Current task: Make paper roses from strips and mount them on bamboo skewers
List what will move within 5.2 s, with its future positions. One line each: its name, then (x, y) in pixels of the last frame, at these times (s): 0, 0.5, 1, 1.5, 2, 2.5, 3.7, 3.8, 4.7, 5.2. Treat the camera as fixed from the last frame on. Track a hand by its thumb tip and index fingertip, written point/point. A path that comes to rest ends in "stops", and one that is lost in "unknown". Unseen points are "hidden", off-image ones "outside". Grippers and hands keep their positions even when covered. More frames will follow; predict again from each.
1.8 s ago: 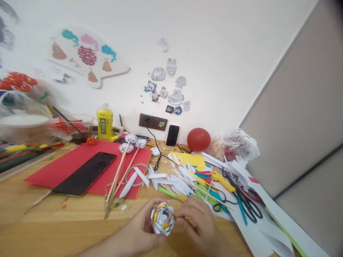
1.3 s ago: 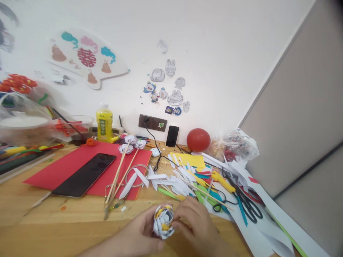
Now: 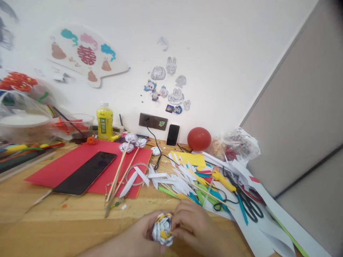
white and yellow paper rose: (163, 228) (163, 229) (163, 230) (163, 230) (164, 227) (159, 219) stops
left hand: outside/(173, 225) (165, 256)/(174, 223) outside/(174, 223) (162, 256)/(174, 225) (164, 255)/(174, 219) (162, 238)/(165, 215) (158, 230)/(164, 208) (158, 231)/(164, 209) (157, 234)/(166, 210) (156, 234)/(166, 210)
right hand: (170, 231)/(171, 234) (169, 230)/(171, 234) (168, 231)/(172, 234) (168, 233)/(172, 235) (170, 234)/(176, 229) (165, 222)/(163, 226) (165, 221)/(162, 225) (165, 222)/(163, 226) (163, 225)/(162, 227) (162, 223)/(161, 227)

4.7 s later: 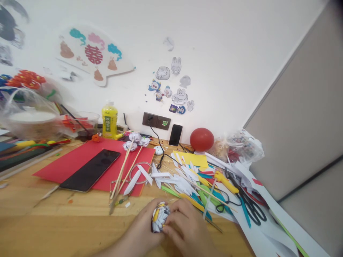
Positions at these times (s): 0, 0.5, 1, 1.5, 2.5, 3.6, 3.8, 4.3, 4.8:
white and yellow paper rose: (160, 217) (160, 216) (160, 216) (161, 217) (161, 216) (162, 220) (162, 221) (162, 223) (162, 224)
right hand: (166, 223)/(166, 225) (166, 221)/(165, 226) (168, 221)/(166, 225) (169, 220)/(166, 225) (170, 219)/(167, 221) (172, 215)/(171, 222) (170, 217)/(170, 220) (170, 222)/(168, 230) (167, 224)/(169, 228)

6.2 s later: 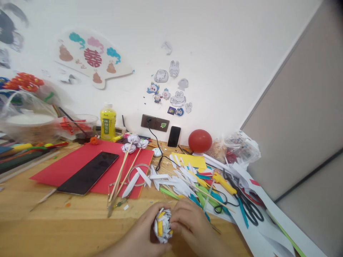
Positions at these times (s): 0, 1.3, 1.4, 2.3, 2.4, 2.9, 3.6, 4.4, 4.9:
white and yellow paper rose: (163, 225) (161, 224) (162, 224) (160, 216) (160, 217) (162, 221) stops
left hand: (164, 247)/(172, 212) (163, 251)/(166, 213) (163, 253)/(166, 218) (169, 241)/(168, 206) (168, 242)/(168, 211) (168, 247)/(167, 220) (167, 242)/(166, 214) (167, 240)/(166, 214) (167, 244)/(168, 218)

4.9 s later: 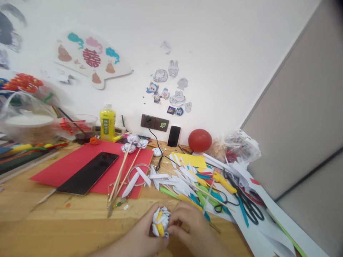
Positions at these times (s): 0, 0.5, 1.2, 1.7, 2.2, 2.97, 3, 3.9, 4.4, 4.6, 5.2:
white and yellow paper rose: (161, 222) (161, 223) (160, 214) (160, 209) (159, 209) (164, 218) (164, 219) (165, 226) stops
bamboo skewer: (193, 217) (193, 217) (194, 208) (197, 214) (198, 216) (198, 215) (198, 215) hidden hidden hidden hidden
left hand: (167, 244)/(168, 218) (164, 246)/(167, 218) (164, 234)/(165, 201) (162, 228)/(165, 200) (163, 226)/(160, 197) (167, 238)/(173, 211) (167, 238)/(174, 211) (167, 248)/(176, 218) (167, 247)/(176, 219) (168, 249)/(176, 221) (170, 249)/(177, 224)
right hand: (167, 226)/(168, 231) (166, 225)/(166, 234) (182, 204)/(178, 209) (172, 212)/(171, 210) (173, 213)/(172, 218) (173, 218)/(172, 223) (173, 219)/(172, 223) (169, 231)/(173, 230) (173, 229)/(170, 235) (171, 230)/(172, 234) (170, 230)/(172, 235)

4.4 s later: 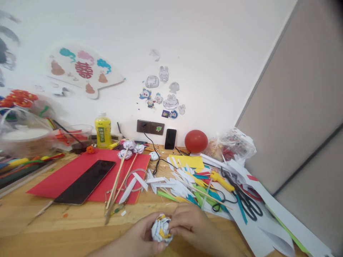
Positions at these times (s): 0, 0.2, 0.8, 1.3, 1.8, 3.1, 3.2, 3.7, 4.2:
left hand: (163, 250)/(172, 222) (164, 251)/(172, 223) (165, 252)/(173, 226) (165, 251)/(173, 222) (165, 247)/(171, 223) (166, 250)/(170, 227) (166, 252)/(172, 226) (166, 255)/(173, 230) (167, 256)/(172, 232)

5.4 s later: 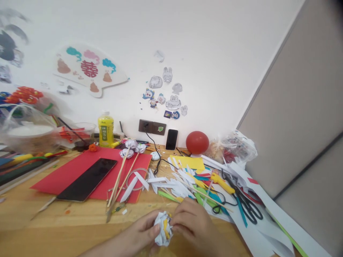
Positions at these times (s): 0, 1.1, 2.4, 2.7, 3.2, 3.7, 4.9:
white and yellow paper rose: (163, 228) (161, 226) (161, 226) (163, 228) (165, 218) stops
bamboo skewer: (193, 218) (191, 217) (191, 217) (192, 217) (193, 211) (192, 213) (191, 216)
left hand: (163, 226)/(168, 233) (162, 216)/(169, 226) (162, 218)/(167, 229) (162, 219)/(171, 231) (160, 228)/(170, 201) (159, 215)/(162, 207) (162, 221)/(167, 210)
right hand: (173, 227)/(170, 229) (174, 224)/(168, 223) (172, 218)/(170, 223) (169, 220)/(170, 225) (177, 218)/(174, 214) (175, 216)/(171, 221) (174, 217)/(169, 219)

